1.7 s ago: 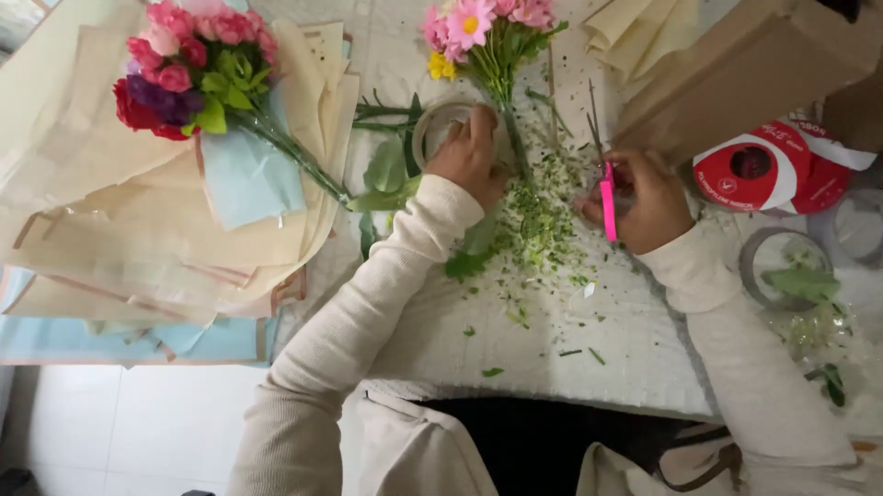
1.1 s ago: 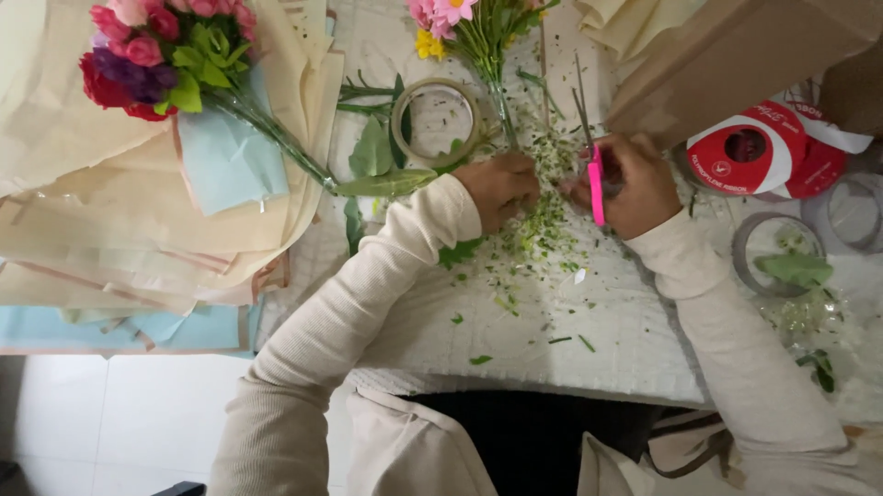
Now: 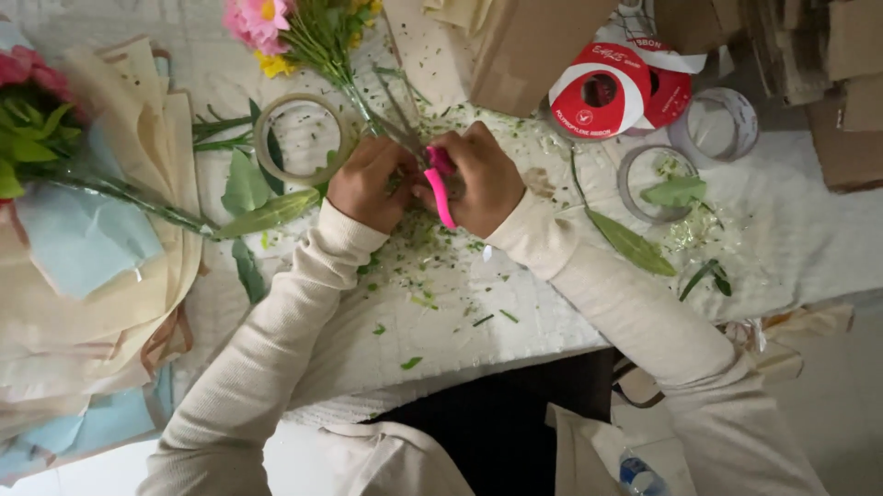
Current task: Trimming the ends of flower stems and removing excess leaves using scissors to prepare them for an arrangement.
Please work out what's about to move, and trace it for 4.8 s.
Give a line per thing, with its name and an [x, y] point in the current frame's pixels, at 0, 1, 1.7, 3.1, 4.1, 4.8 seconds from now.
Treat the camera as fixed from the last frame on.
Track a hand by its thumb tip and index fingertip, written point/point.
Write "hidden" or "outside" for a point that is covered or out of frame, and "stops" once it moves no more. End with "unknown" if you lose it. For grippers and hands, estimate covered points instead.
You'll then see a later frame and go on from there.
pink-handled scissors: [426, 163] [425, 197] [680, 18] [529, 110] [482, 173] [467, 172]
thin green stem: [575, 176] [575, 176] [583, 152] [427, 153] [403, 194] [391, 184]
left hand: [417, 171]/[413, 170] [425, 171]/[423, 166] [582, 149]/[584, 142] [383, 110]/[377, 114] [411, 134]/[407, 132] [379, 118]/[386, 116]
right hand: [414, 187]/[433, 158] [422, 213]/[430, 182] [619, 43]/[646, 25] [476, 165]/[494, 147] [453, 217]/[468, 193] [449, 208]/[476, 189]

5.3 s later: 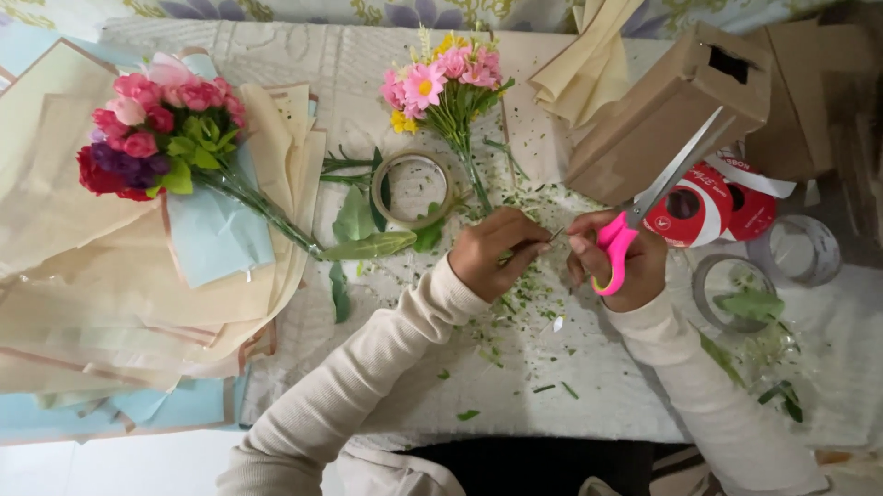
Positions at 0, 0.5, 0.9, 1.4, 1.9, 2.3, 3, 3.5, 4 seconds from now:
pink-handled scissors: [633, 218] [624, 221] [620, 213] [610, 211] [643, 206] [615, 216] [600, 219] [601, 207] [633, 196]
thin green stem: [549, 240] [550, 249] [549, 253] [552, 256] [552, 245] [518, 205] [528, 216] [530, 222] [521, 217]
long brown cardboard box: [666, 117] [666, 117] [666, 117] [666, 117] [701, 121] [688, 193] [688, 193] [688, 193] [674, 191]
left hand: [548, 240]/[552, 233] [547, 242]/[555, 245] [547, 247]/[557, 252] [548, 248]/[557, 250] [550, 259]/[555, 247] [490, 180]/[507, 178] [540, 227]/[538, 187] [539, 236]/[533, 235] [529, 221]/[527, 225]
right hand: [570, 241]/[567, 230] [562, 245]/[563, 243] [566, 246]/[564, 242] [561, 246]/[558, 244] [587, 227]/[588, 222] [551, 245]/[560, 227] [538, 254]/[545, 233] [541, 248]/[551, 231] [568, 217]/[588, 194]

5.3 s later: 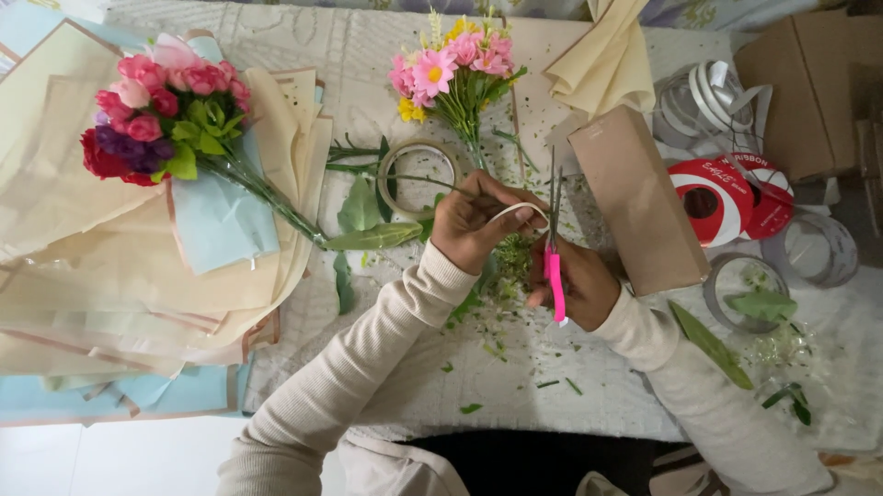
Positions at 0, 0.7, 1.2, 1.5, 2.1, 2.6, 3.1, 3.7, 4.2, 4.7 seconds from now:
right hand: [521, 299]/[532, 266] [519, 282]/[539, 268] [524, 271]/[546, 269] [520, 275]/[543, 268] [516, 287]/[541, 275] [517, 277]/[540, 275] [522, 262]/[536, 272] [521, 306]/[532, 282] [516, 298]/[535, 284] [532, 306]/[535, 283]

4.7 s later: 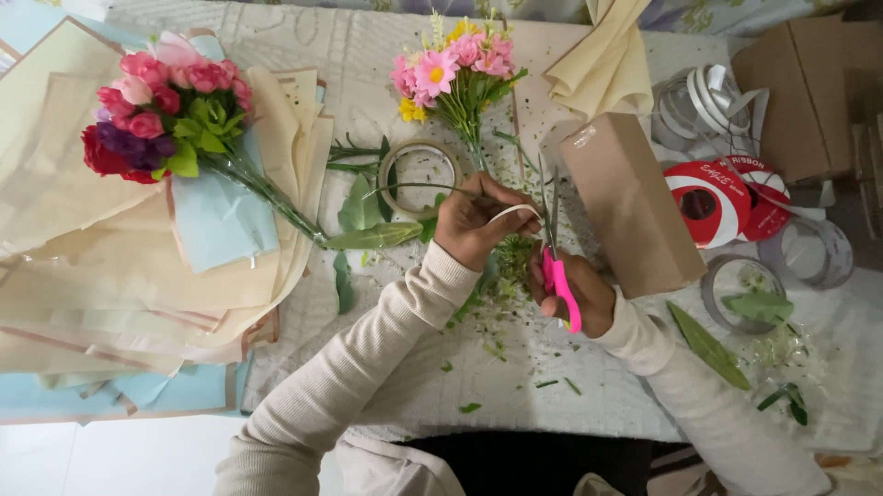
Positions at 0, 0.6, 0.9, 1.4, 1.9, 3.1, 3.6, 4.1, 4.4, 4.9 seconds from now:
right hand: [531, 305]/[534, 283] [520, 304]/[535, 286] [518, 301]/[536, 284] [516, 281]/[539, 280] [521, 302]/[536, 280] [517, 296]/[538, 280] [521, 298]/[538, 286] [519, 287]/[541, 283] [519, 295]/[541, 286] [511, 290]/[540, 292]

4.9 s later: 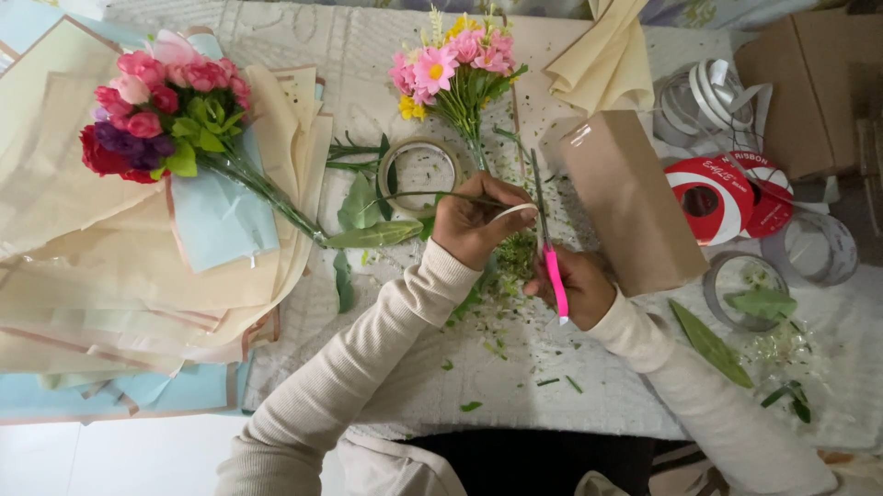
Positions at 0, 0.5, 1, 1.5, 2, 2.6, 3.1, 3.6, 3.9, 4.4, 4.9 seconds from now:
pink-handled scissors: [546, 244] [547, 248] [573, 233] [605, 230] [621, 224] [620, 244] [615, 238] [561, 241] [560, 240] [557, 230] [564, 233]
thin green stem: [472, 198] [470, 199] [464, 188] [517, 220] [508, 204] [539, 263] [542, 236] [535, 223] stops
left hand: [531, 208]/[518, 206] [531, 208]/[519, 208] [536, 219]/[526, 216] [539, 236]/[525, 231] [532, 238]/[522, 237] [537, 249]/[559, 204] [544, 230]/[546, 222] [530, 222]/[540, 210] [535, 220]/[545, 212] [528, 223]/[546, 202] [529, 221]/[548, 204]
right hand: [512, 288]/[541, 290] [519, 298]/[542, 285] [558, 225]/[556, 242] [547, 251]/[556, 252] [572, 232]/[586, 221] [550, 252]/[582, 231] [548, 267]/[567, 234] [531, 301]/[554, 233] [522, 297]/[544, 245] [526, 280]/[544, 253] [533, 277]/[546, 259]

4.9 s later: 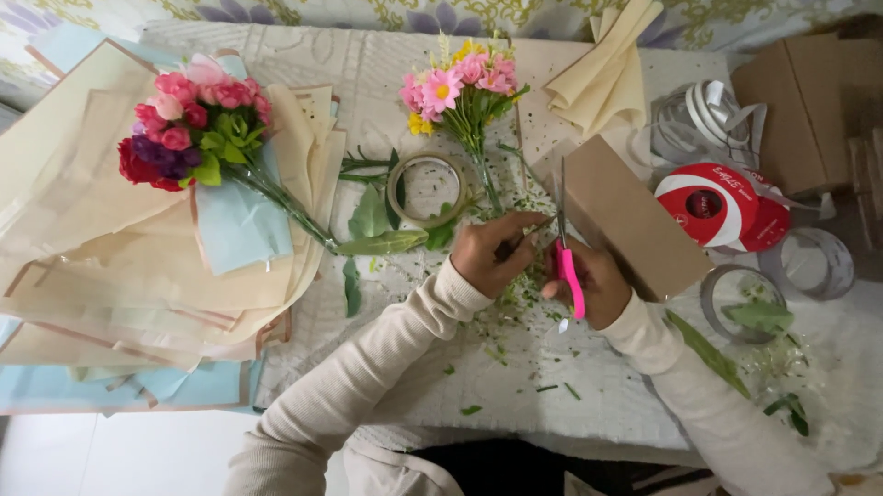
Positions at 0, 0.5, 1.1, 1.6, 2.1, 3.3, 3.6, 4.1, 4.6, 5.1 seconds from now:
left hand: [528, 233]/[546, 218] [526, 230]/[542, 214] [525, 235]/[545, 217] [525, 231]/[542, 218] [516, 225]/[536, 212] [517, 227]/[537, 216] [522, 225]/[539, 216] [518, 226]/[535, 219] stops
right hand: [533, 287]/[546, 270] [529, 297]/[548, 273] [530, 276]/[549, 271] [527, 294]/[545, 268] [527, 284]/[550, 271] [525, 298]/[549, 271] [528, 299]/[552, 274] [525, 298]/[551, 274] [525, 304]/[547, 278] [527, 293]/[552, 273]

